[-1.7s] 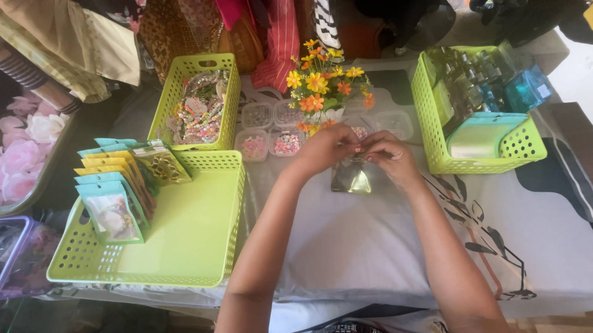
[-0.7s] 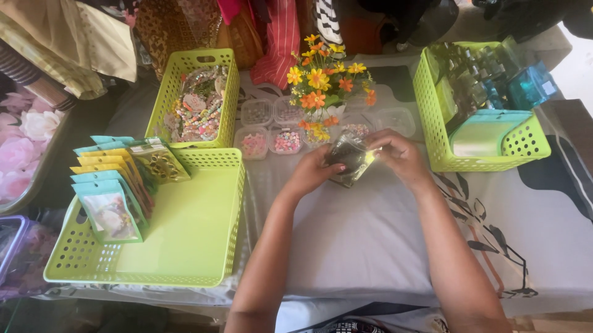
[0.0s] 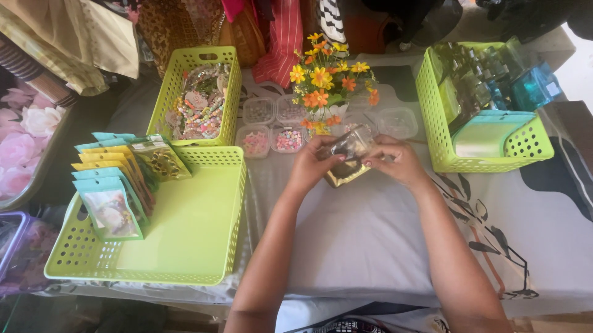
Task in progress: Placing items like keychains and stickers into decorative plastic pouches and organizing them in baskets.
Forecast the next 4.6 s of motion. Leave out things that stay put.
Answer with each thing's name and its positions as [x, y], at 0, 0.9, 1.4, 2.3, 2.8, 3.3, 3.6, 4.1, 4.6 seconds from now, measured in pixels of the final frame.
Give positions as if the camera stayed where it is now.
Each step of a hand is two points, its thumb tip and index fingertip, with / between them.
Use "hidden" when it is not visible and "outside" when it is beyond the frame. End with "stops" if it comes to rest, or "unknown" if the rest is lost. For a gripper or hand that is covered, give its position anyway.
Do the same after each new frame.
gold foil pouch with dark bracelet: [347, 157] [310, 151] [313, 151] [320, 153] [324, 156] [317, 153] [313, 152] [345, 139] [351, 142]
left hand: [344, 160]/[339, 145] [289, 146]/[306, 123] [281, 145]/[313, 124] [288, 144]/[331, 131] [317, 149]/[339, 135] [307, 148]/[320, 125] [307, 148]/[323, 124] [328, 148]/[326, 129] [346, 157]/[332, 136]
right hand: [366, 163]/[365, 158] [331, 188]/[330, 171] [328, 187]/[329, 164] [336, 177]/[328, 165] [331, 182]/[326, 153] [338, 181]/[337, 175] [330, 189]/[333, 167] [377, 146]/[372, 140] [365, 150]/[380, 120]

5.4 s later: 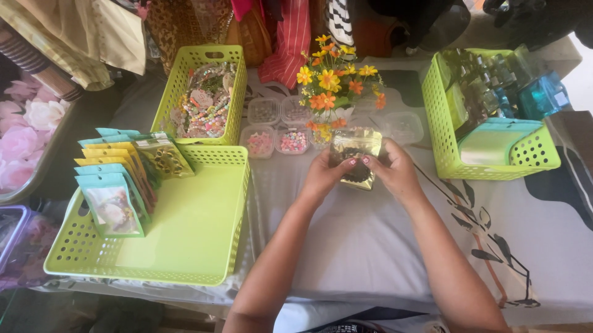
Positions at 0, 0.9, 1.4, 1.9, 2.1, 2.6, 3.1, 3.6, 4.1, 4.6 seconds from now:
gold foil pouch with dark bracelet: [356, 157] [356, 172] [353, 178] [339, 168] [302, 146] [171, 164] [161, 162] stops
left hand: [354, 160]/[353, 148] [349, 159]/[351, 151] [348, 156]/[346, 155] [342, 145]/[343, 141] [310, 119]/[313, 109] [166, 152]/[169, 144] [151, 150]/[165, 121] [160, 152]/[176, 119] [365, 118]/[370, 98] [379, 166]/[378, 161]
right hand: [365, 158]/[365, 142] [364, 157]/[364, 150] [363, 161]/[363, 161] [385, 151]/[371, 151] [383, 151]/[366, 156] [367, 158]/[358, 161] [365, 158]/[358, 159] [367, 158]/[360, 159] [385, 143]/[376, 145] [444, 111]/[445, 103]

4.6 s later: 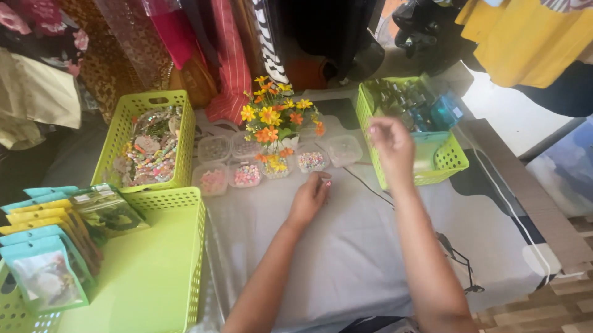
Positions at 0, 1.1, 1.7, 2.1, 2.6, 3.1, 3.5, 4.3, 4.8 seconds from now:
shiny blue foil pouch: [445, 111] [445, 101] [442, 89] [327, 173] [293, 214] [301, 206] [304, 203] [303, 199] [300, 197]
left hand: [329, 183]/[328, 178] [330, 191]/[330, 184] [328, 190]/[328, 185] [302, 174]/[319, 170] [277, 193]/[316, 184] [283, 168]/[324, 181] [279, 167]/[324, 180] [283, 169]/[323, 184] [278, 168]/[318, 182]
right hand: [372, 128]/[372, 121] [443, 114]/[445, 98] [456, 77]/[456, 80] [351, 146]/[353, 143] [303, 192]/[302, 187] [311, 181]/[313, 183] [316, 181]/[315, 180] [320, 186]/[312, 183] [315, 188]/[309, 182]

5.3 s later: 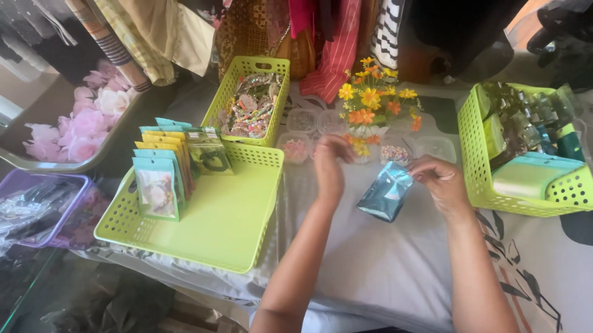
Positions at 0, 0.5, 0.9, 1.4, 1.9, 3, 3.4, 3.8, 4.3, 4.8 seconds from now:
pink and white bead bracelet: hidden hidden hidden hidden hidden [408, 139] [413, 155] [409, 159] [399, 151] [402, 168]
left hand: [324, 144]/[345, 147] [274, 81]/[271, 82] [254, 109]/[251, 104] [239, 97]/[235, 89] [260, 117]/[253, 110] [409, 112]/[423, 124] [414, 141]/[419, 146] [404, 149]/[408, 153] [405, 159]/[401, 146] [404, 167]/[399, 158]
right hand: [415, 176]/[414, 173] [412, 178]/[411, 175] [410, 178]/[410, 175] [410, 178]/[409, 176] [410, 180]/[409, 176] [403, 181]/[401, 176] [402, 180]/[398, 174] [404, 178]/[403, 170] stops

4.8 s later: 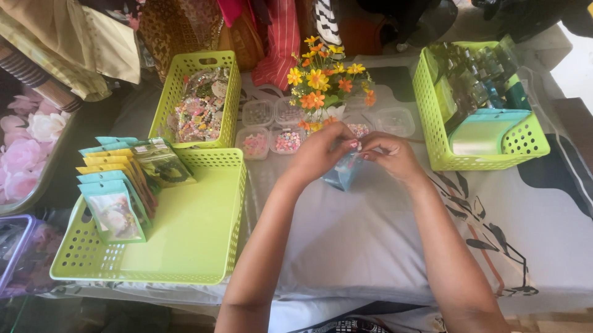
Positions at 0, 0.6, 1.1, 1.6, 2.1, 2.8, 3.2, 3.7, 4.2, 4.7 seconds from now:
shiny blue foil pouch: [344, 170] [346, 161] [345, 152] [343, 160] [337, 167] [339, 167] [339, 144] [197, 146] [165, 165] [147, 170]
pink and white bead bracelet: [353, 148] [343, 175] [343, 165] [344, 172] [338, 177] [341, 177] [339, 153] [208, 151] [170, 173] [159, 176]
left hand: [354, 146]/[349, 138] [345, 160]/[346, 149] [345, 157]/[344, 151] [344, 158]/[341, 154] [337, 153]/[333, 152] [337, 154]/[337, 150] [339, 122]/[330, 112] [201, 131]/[206, 110] [170, 171]/[160, 146] [173, 179]/[168, 131]
right hand: [361, 158]/[360, 152] [369, 149]/[368, 147] [353, 160]/[357, 131] [351, 155]/[353, 130] [348, 159]/[350, 148] [356, 151]/[363, 151] [369, 142]/[367, 137] [360, 148]/[358, 147] [357, 150]/[355, 151] [355, 151]/[355, 151]

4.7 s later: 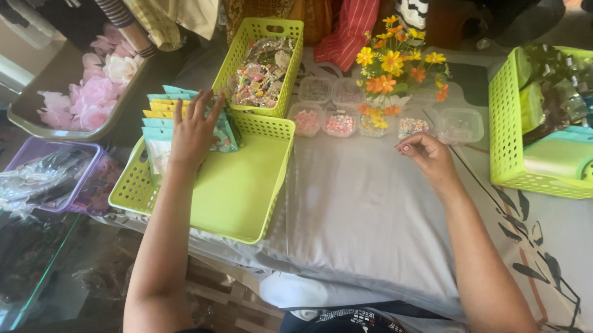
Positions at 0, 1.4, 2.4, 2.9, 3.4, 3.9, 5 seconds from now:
teal and green window pouch: [559, 154] [552, 157] [537, 133] [389, 190] [384, 187] [383, 190] [385, 194]
left hand: [217, 141]/[221, 93] [413, 176]/[418, 167] [408, 167]/[410, 155] [361, 149]/[407, 165] [367, 142]/[403, 159] [382, 146]/[404, 156] [388, 150]/[406, 146]
right hand: [402, 148]/[401, 148] [558, 151]/[571, 131] [582, 118]/[576, 119] [392, 154]/[393, 147] [399, 160]/[395, 150] [394, 169]/[400, 168] [411, 169]/[417, 165]

